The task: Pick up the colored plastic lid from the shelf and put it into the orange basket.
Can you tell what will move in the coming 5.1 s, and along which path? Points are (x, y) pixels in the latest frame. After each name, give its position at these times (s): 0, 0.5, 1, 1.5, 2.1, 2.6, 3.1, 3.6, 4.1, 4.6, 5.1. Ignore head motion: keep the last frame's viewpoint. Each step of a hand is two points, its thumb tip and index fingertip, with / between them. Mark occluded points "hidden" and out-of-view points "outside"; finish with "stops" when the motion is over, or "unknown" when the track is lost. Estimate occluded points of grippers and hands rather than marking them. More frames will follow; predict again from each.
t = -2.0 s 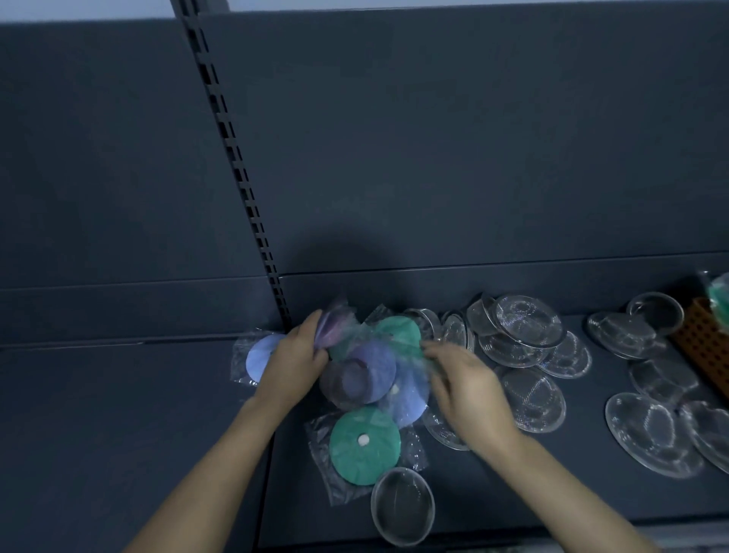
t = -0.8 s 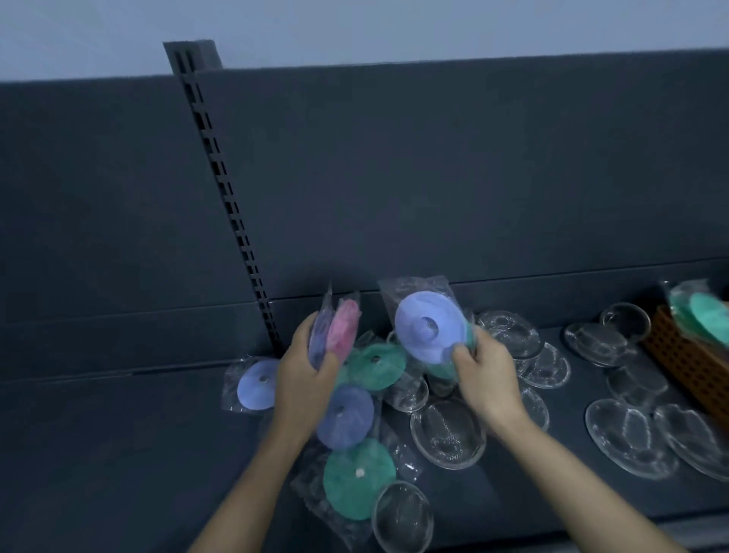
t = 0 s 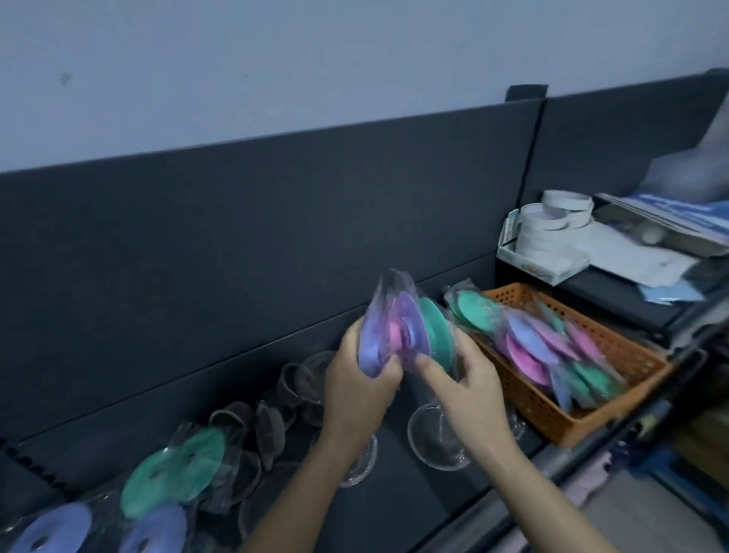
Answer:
bunch of wrapped purple and pink lids: (382, 336) (545, 288) (564, 305) (545, 310) stops
bunch of wrapped purple and green lids: (425, 333) (587, 289) (602, 320) (587, 338) (595, 349) stops
small wrapped purple lid: (51, 534) (51, 534) (51, 534) (51, 534) (51, 534) (51, 534) (75, 528) (56, 511) (63, 472) (132, 479) (167, 531)
wrapped purple lid: (154, 534) (154, 534) (154, 534) (154, 534) (154, 534) (154, 534) (154, 534) (154, 534) (154, 534) (161, 505) (171, 432)
wrapped green lid: (196, 462) (196, 462) (196, 462) (196, 462) (196, 462) (196, 462) (191, 455) (185, 455) (174, 472) (177, 435) (241, 395)
wrapped green lid: (150, 485) (150, 485) (150, 485) (150, 485) (150, 485) (150, 485) (150, 485) (150, 485) (147, 484) (144, 455) (196, 393)
left hand: (399, 358)/(391, 320) (554, 309)/(548, 277) (576, 315)/(531, 258) (540, 314)/(519, 288) (400, 371)/(385, 337) (149, 497)/(138, 469) (73, 552)/(53, 506) (7, 551)/(29, 522) (9, 510)/(21, 467) (83, 522)/(104, 473) outside/(137, 507)
right hand: (417, 357)/(419, 322) (577, 315)/(584, 270) (588, 323)/(582, 302) (555, 340)/(565, 321) (431, 384)/(430, 355) (269, 464)/(261, 432) (197, 494)/(158, 477) (209, 455)/(177, 441) (183, 508)/(148, 457) (182, 446)/(178, 442) (233, 410)/(226, 417)

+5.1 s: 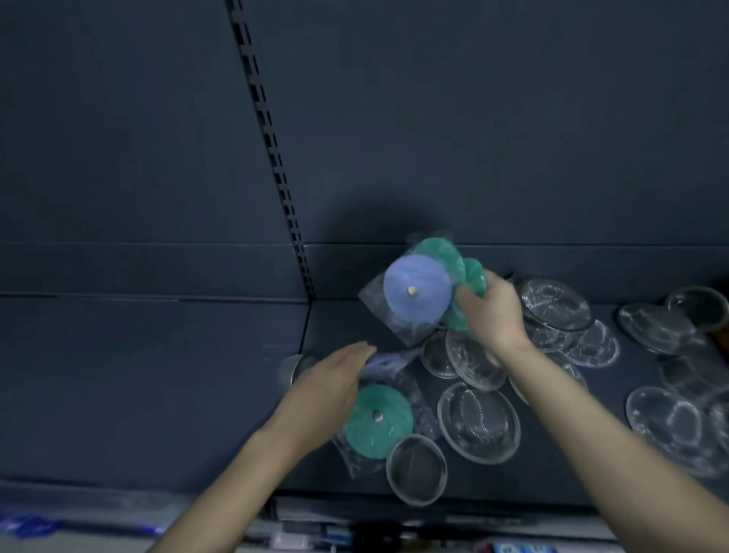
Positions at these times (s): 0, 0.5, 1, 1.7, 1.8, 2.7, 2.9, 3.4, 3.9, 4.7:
small wrapped purple lid: (385, 363) (370, 375) (391, 297) outside outside hidden hidden hidden hidden hidden
large wrapped green lid: (377, 420) (384, 410) (397, 313) outside outside outside outside outside outside outside
wrapped purple lid: (417, 288) (451, 298) (490, 312) outside outside hidden hidden hidden hidden hidden
wrapped green lid: (470, 285) (499, 324) (537, 343) outside outside outside outside outside hidden hidden
wrapped green lid: (439, 265) (485, 286) (525, 301) outside outside hidden hidden hidden hidden hidden
left hand: (357, 367)/(378, 334) (378, 440)/(387, 365) (378, 331)/(377, 290) outside outside outside outside outside outside outside
right hand: (463, 295)/(459, 298) (488, 319)/(485, 311) (522, 335)/(521, 329) outside outside outside outside outside outside outside

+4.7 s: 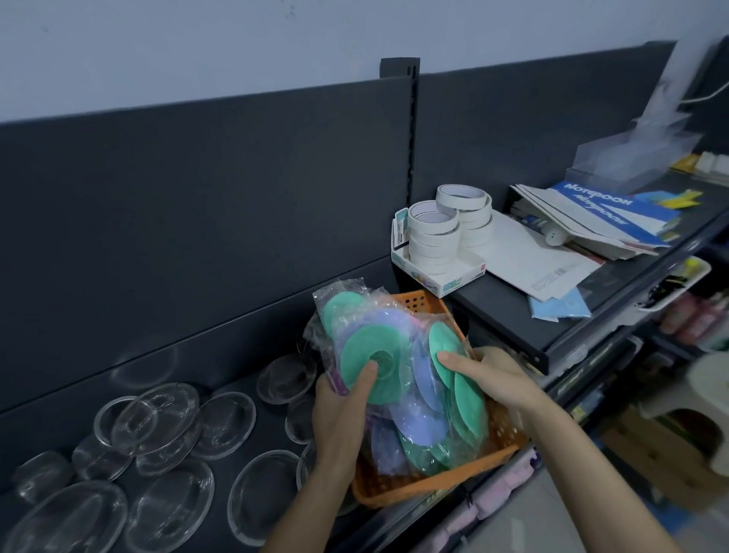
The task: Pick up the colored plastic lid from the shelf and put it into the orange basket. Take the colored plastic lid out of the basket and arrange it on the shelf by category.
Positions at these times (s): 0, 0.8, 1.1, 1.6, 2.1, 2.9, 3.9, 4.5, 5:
orange plastic basket: (427, 405) (333, 446) (278, 473) outside outside hidden hidden hidden hidden
large wrapped green lid: (375, 364) (266, 399) (189, 432) outside hidden hidden hidden hidden hidden
left hand: (375, 364)/(358, 365) (260, 405)/(251, 390) (173, 444)/(177, 421) outside unknown
right hand: (434, 353)/(440, 372) (352, 396)/(362, 409) (295, 422)/(312, 425) (162, 541)/(193, 518) outside unknown

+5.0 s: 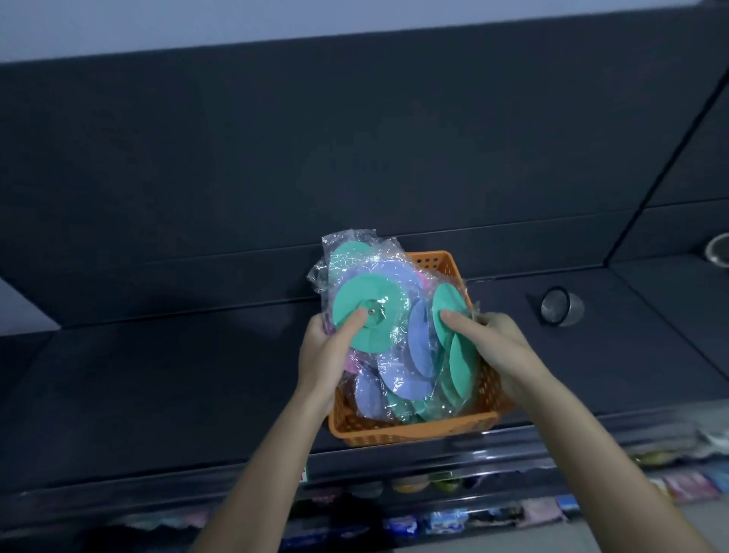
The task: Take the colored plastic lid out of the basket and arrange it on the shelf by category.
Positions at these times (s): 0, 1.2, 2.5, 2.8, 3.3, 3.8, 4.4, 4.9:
orange plastic basket: (410, 356) (462, 343) stops
large wrapped green lid: (370, 311) (432, 303) (481, 314) (469, 270) (320, 238) (202, 320) (171, 373) (146, 346)
wrapped purple lid: hidden hidden (518, 301) (525, 274) (389, 239) (264, 322) (195, 391) (232, 389)
pair of wrapped green lids: hidden hidden hidden (527, 237) (381, 195) (255, 293) (196, 359) (231, 352)
small wrapped purple lid: hidden hidden hidden (477, 234) (336, 195) (228, 290) (194, 353) (187, 345)
wrapped purple lid: hidden hidden hidden (469, 319) (335, 292) (211, 369) (202, 406) (203, 400)
wrapped green lid with knob: hidden hidden hidden hidden (381, 285) (261, 365) hidden hidden
left hand: (367, 312)/(354, 317) (435, 299)/(412, 303) (484, 320)/(471, 266) (463, 277)/(470, 241) (314, 249)/(302, 213) (195, 329)/(188, 302) (164, 375)/(154, 377) (133, 352)/(123, 353)
right hand: (441, 316)/(442, 332) (493, 299)/(500, 314) (529, 325)/(522, 292) (540, 288)/(529, 262) (398, 246)/(387, 216) (271, 323)/(260, 306) (205, 391)/(197, 375) (216, 380)/(231, 353)

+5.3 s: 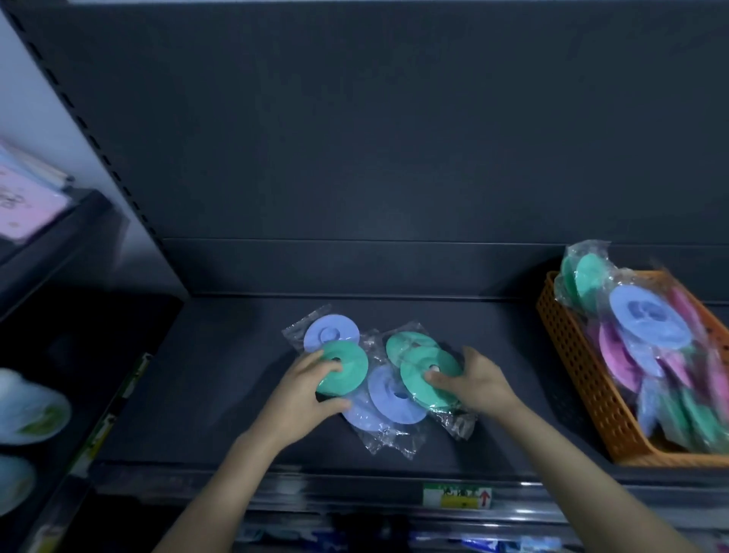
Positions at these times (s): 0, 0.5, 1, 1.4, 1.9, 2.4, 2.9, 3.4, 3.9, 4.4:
large wrapped green lid: (339, 367) (331, 359) (300, 333) (231, 325) (214, 319) stops
wrapped purple lid: (396, 395) (396, 395) (396, 395) (396, 395) (396, 395) (396, 395) (396, 395) (396, 395) (396, 395) (428, 404)
pair of wrapped green lids: (424, 367) (420, 357) (408, 307) (337, 313) (271, 343) (233, 355) (231, 364) (215, 376) (211, 378) (198, 369)
wrapped purple lid: (364, 408) (364, 408) (364, 408) (364, 408) (364, 408) (364, 408) (364, 408) (364, 408) (364, 408) (385, 396)
left hand: (347, 400)/(342, 367) (332, 376)/(283, 346) (291, 349)/(286, 350) (218, 338)/(215, 335) (196, 325)/(199, 323) (190, 325)/(192, 326) (181, 341)/(185, 328) (176, 339)/(177, 333) (209, 326)/(209, 308) (312, 362)/(337, 321)
right hand: (424, 373)/(448, 361) (422, 369)/(431, 357) (406, 315)/(416, 298) (329, 315)/(337, 300) (269, 339)/(266, 325) (222, 342)/(234, 322) (216, 388)/(224, 336) (190, 394)/(198, 348) (254, 372)/(267, 341) (363, 408)/(371, 357)

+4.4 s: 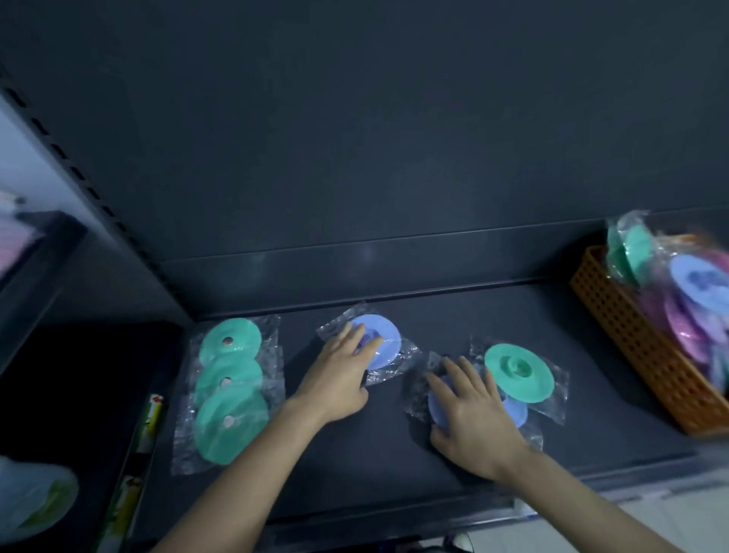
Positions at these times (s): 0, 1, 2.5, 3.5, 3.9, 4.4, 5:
wrapped purple lid: (501, 408) (481, 333) (445, 342) (382, 417) (360, 394) (360, 397) (352, 395)
small wrapped purple lid: (374, 341) (370, 331) (368, 330) (368, 330) (352, 319) stops
wrapped purple lid: (450, 405) (479, 341) (384, 379) (375, 369) (356, 353) stops
wrapped green lid with knob: (518, 372) (518, 372) (518, 372) (518, 372) (518, 372) (518, 372) (542, 350)
left hand: (360, 379)/(379, 329) (361, 345)/(357, 335) (341, 357)/(330, 341) (330, 358)/(323, 343) (310, 339)/(307, 329) (348, 337)/(345, 312) (508, 351)/(556, 326)
right hand: (431, 423)/(425, 364) (489, 327)/(468, 303) (454, 338)/(449, 343) (391, 422)/(374, 377) (366, 401)/(354, 352) (393, 376)/(392, 329) (632, 321)/(635, 290)

